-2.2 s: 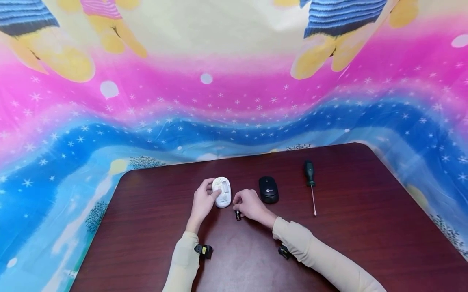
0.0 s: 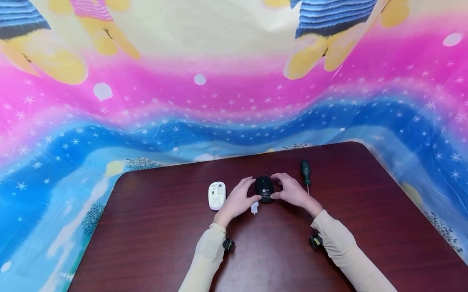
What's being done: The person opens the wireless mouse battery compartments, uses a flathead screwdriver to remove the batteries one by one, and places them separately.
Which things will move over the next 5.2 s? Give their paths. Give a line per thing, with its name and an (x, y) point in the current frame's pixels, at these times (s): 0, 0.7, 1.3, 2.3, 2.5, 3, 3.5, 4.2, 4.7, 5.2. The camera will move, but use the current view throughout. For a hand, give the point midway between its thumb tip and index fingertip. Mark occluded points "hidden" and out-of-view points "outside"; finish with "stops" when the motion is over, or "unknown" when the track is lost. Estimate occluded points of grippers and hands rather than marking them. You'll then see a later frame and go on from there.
left hand: (260, 188) (265, 190) (265, 191) (263, 191) (263, 190) (264, 182) (261, 175) (259, 178) (259, 180) (259, 182)
right hand: (274, 186) (271, 187) (269, 190) (268, 190) (268, 189) (265, 179) (265, 171) (263, 174) (262, 175) (266, 169)

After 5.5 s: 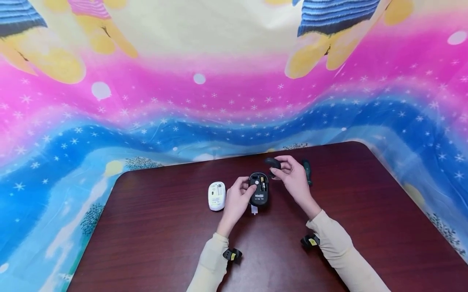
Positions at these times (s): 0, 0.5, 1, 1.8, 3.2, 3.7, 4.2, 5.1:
black battery cover: (273, 164) (270, 182) (269, 191) (267, 194) stops
green-handled flathead screwdriver: (309, 181) (309, 181) (309, 181) (309, 181) (308, 181) (307, 181) (308, 180) (307, 159)
right hand: (274, 164) (274, 182) (271, 191) (270, 192) (311, 171) (310, 175) (310, 176) (311, 158)

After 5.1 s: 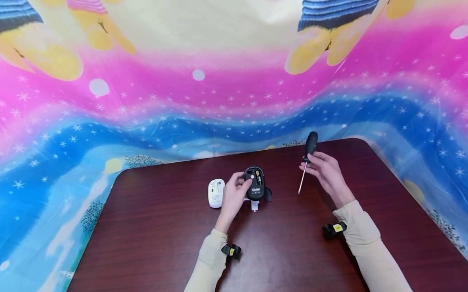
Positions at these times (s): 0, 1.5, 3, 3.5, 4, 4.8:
black wireless mouse: (254, 182) (257, 188) (260, 192) (255, 185) stops
green-handled flathead screwdriver: (307, 157) (290, 150) (289, 146) (295, 157) (302, 163) (309, 176)
black and gold battery: (258, 177) (261, 182) (265, 186) (259, 179) stops
left hand: (251, 177) (257, 179) (261, 183) (253, 177) (254, 178) (255, 180)
right hand: (311, 155) (294, 147) (291, 144) (298, 154) (306, 161) (310, 173)

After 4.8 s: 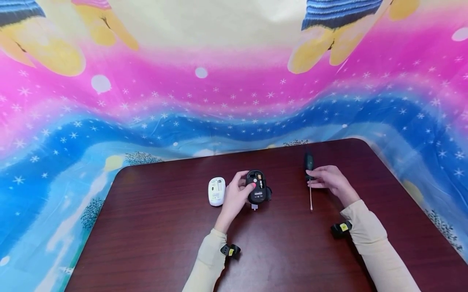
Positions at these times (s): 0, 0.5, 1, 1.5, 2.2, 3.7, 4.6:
right hand: (311, 173) (310, 178) (312, 177) (298, 165) (268, 172) (261, 174) (265, 175)

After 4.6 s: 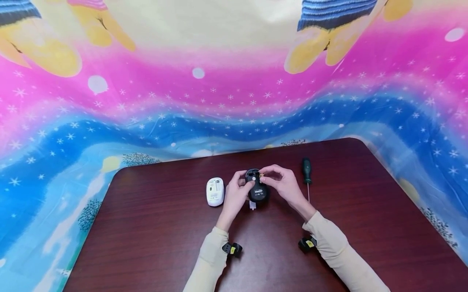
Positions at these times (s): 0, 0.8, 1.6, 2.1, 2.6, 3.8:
black wireless mouse: (257, 185) (257, 185) (266, 186) (276, 193) stops
black and gold battery: (261, 177) (272, 173) (285, 175) (293, 183) (293, 187) (293, 194)
left hand: (254, 177) (256, 176) (266, 178) (276, 186) stops
right hand: (262, 175) (274, 166) (287, 166) (294, 174) (295, 179) (293, 188)

